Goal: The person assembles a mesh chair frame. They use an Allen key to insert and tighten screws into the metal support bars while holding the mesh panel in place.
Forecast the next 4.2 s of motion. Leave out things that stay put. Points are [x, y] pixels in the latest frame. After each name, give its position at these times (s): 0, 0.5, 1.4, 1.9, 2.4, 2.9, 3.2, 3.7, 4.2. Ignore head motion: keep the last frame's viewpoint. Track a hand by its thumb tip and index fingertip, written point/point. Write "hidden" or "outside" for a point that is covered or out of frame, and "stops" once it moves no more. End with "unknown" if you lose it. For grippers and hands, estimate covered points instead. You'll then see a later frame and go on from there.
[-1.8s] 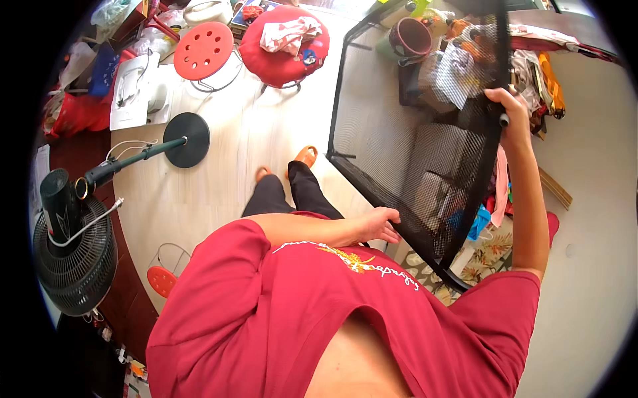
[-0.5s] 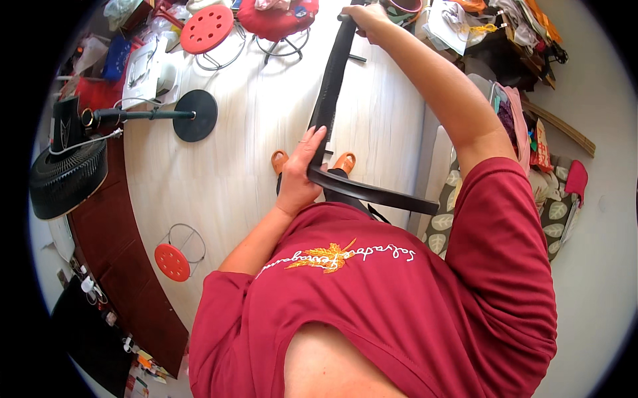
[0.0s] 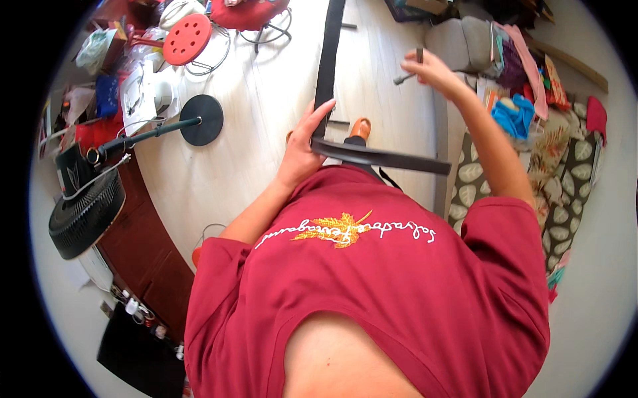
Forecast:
black mesh chair frame: [327, 75] [331, 75] [371, 72] [367, 62] [354, 59] [361, 57] [367, 55] [372, 55] [383, 69]
Y-shaped metal socket wrench: [416, 70] [361, 168] [364, 186] [364, 189] [370, 190] [370, 197] [370, 204] [375, 207] [379, 191]
left hand: [329, 142]/[335, 105] [325, 148]/[342, 121] [352, 150]/[368, 136] [356, 135]/[371, 136] [367, 144]/[383, 138] [370, 146]/[378, 140] [370, 139]/[385, 136] [370, 143]/[387, 140] [374, 157]/[384, 139]
right hand: [401, 64]/[403, 60] [366, 165]/[361, 160] [354, 190]/[359, 184] [358, 187]/[362, 185] [376, 190]/[374, 180] [380, 197]/[376, 194] [379, 205]/[376, 202] [385, 200]/[377, 200] [381, 187]/[379, 180]

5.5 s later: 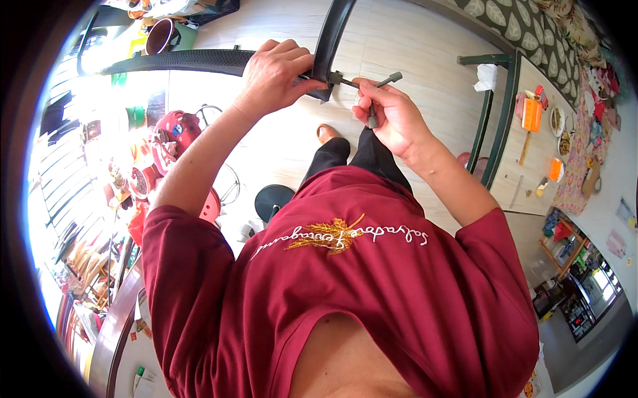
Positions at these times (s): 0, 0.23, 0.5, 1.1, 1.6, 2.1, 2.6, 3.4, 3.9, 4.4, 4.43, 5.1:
Y-shaped metal socket wrench: [370, 90] [369, 87] [370, 88] [371, 86] [373, 80] [378, 84] [372, 84] [377, 77] stops
left hand: [325, 85]/[307, 71] [324, 82]/[309, 67] [321, 83]/[310, 64] [322, 84]/[308, 68] [318, 77]/[310, 61] [312, 76]/[304, 63] [310, 77]/[306, 62] [316, 73]/[311, 59] [316, 75]/[312, 64] [320, 71]/[318, 59] [321, 72]/[318, 59] [323, 70]/[318, 53]
right hand: [366, 82]/[354, 83] [377, 82]/[369, 77] [371, 103]/[372, 75] [363, 81]/[354, 98] [375, 63]/[354, 88] [370, 85]/[367, 79] [361, 85]/[362, 77] [359, 75]/[354, 81] [352, 84]/[354, 83] [361, 80]/[361, 76] [361, 79]/[361, 76] [364, 73]/[364, 70]

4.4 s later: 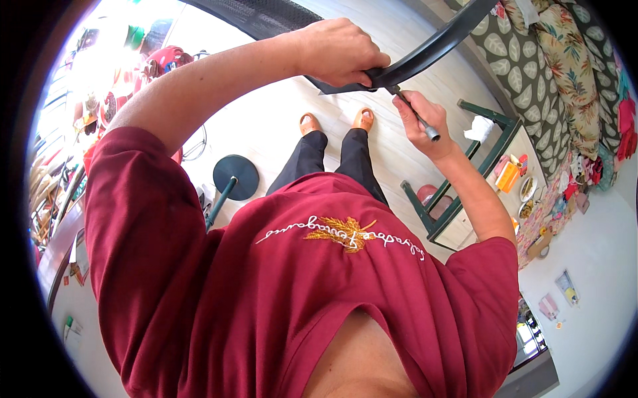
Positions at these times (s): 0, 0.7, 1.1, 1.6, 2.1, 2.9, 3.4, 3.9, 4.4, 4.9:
black mesh chair frame: [264, 17] [266, 10] [273, 6] [280, 8] [272, 10] [253, 17] [292, 22] [252, 102] [232, 112] [211, 31]
Y-shaped metal socket wrench: [414, 113] [415, 112] [415, 110] [416, 113] [418, 109] [438, 135] [473, 68] [466, 43] hidden hidden
left hand: [365, 79]/[368, 66] [368, 78]/[371, 60] [365, 80]/[367, 62] [365, 82]/[369, 65] [367, 82]/[367, 67] [376, 110]/[365, 75] [349, 90]/[332, 78] [288, 257]/[285, 251] [304, 278]/[309, 276] [334, 281]/[290, 248]
right hand: [398, 104]/[400, 101] [408, 103]/[405, 97] [420, 96]/[410, 99] [414, 90]/[407, 97] [414, 87]/[406, 104] [438, 120]/[431, 126] [470, 54]/[465, 59] [455, 30]/[454, 33] unknown

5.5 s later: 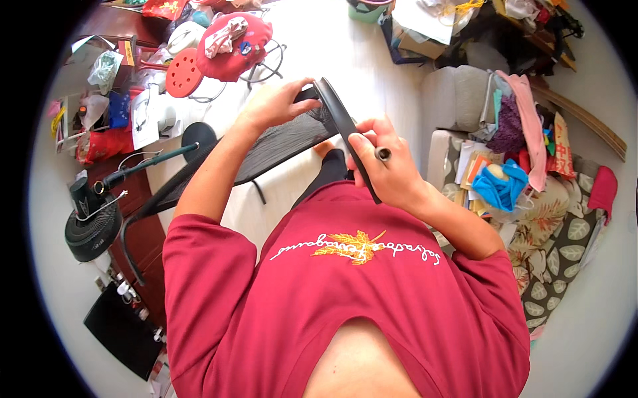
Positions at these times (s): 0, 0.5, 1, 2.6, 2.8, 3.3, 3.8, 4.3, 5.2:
black mesh chair frame: [269, 147] [249, 153] [245, 160] [239, 147] [242, 145] [243, 143] [243, 143] [245, 143] [224, 159]
Y-shaped metal socket wrench: [383, 155] [383, 180] [370, 91] [362, 78] [362, 80] [362, 83] [365, 84] [365, 76] [366, 72]
left hand: [316, 104]/[308, 89] [324, 104]/[319, 76] [332, 108]/[328, 94] [329, 107]/[322, 90] [337, 102]/[331, 85] [330, 103]/[327, 91] [334, 104]/[330, 88] [337, 101]/[329, 83] [312, 118]/[289, 105]
right hand: [352, 137]/[358, 136] [356, 166]/[361, 149] [364, 98]/[356, 94] [353, 65]/[344, 66] [351, 71]/[346, 73] [379, 73]/[364, 50] [369, 94]/[352, 81] [354, 62]/[363, 91] [354, 69]/[351, 88]

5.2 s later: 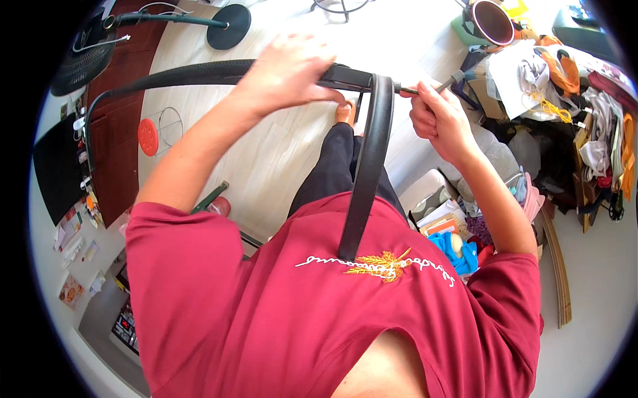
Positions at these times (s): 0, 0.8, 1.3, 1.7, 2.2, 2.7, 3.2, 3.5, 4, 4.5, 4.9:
black mesh chair frame: [219, 73] [237, 76] [224, 83] [235, 86] [234, 86] [236, 82] [235, 87] [239, 82] [235, 84] [234, 85] [230, 83]
Y-shaped metal socket wrench: [431, 93] [430, 93] [430, 94] [425, 106] [425, 102] [424, 108] [427, 108] [429, 89] [430, 91] [428, 94] [436, 90]
left hand: [339, 90]/[327, 60] [371, 81]/[349, 59] [345, 94]/[344, 65] [336, 94]/[339, 77] [339, 97]/[338, 80] [342, 96]/[339, 77] [353, 107]/[339, 84] [359, 92]/[344, 72] [365, 90]/[353, 64] [363, 99]/[348, 76] [354, 84]/[358, 59]
right hand: [422, 81]/[403, 94] [438, 82]/[422, 93] [414, 90]/[404, 88] [407, 101]/[401, 93] [405, 103]/[400, 93] [398, 103]/[402, 93] [399, 98]/[404, 103] [403, 75]/[403, 96] [418, 75]/[414, 92] [402, 78]/[417, 97] [414, 72]/[425, 91]

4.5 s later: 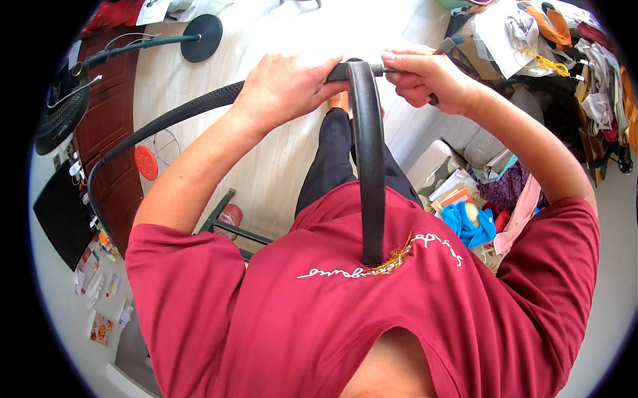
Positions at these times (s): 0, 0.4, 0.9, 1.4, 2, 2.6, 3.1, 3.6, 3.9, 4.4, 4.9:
black mesh chair frame: [207, 101] [203, 100] [196, 94] [186, 99] [230, 100] [223, 131] [207, 155] [201, 187] [230, 254] [193, 219] [194, 193]
Y-shaped metal socket wrench: [417, 68] [424, 62] [415, 113] [433, 146] [457, 131] [461, 150] [438, 181] [412, 240] [183, 257] [284, 161] [332, 137]
left hand: [347, 85]/[326, 64] [334, 71]/[333, 44] [346, 66]/[330, 46] [342, 64]/[326, 38] [248, 72]/[214, 66] [259, 82]/[219, 76] [252, 100]/[222, 91] [255, 133]/[221, 121] [123, 260]/[147, 173] [128, 295]/[125, 263] [109, 327]/[106, 315]
right hand: [384, 55]/[405, 73] [397, 47]/[413, 64] [403, 90]/[369, 99] [404, 89]/[358, 106] [404, 74]/[384, 93] [407, 99]/[391, 109] [396, 135]/[374, 135] [371, 206]/[358, 194] [149, 291]/[151, 244] [275, 160]/[273, 155] [337, 105]/[334, 120]

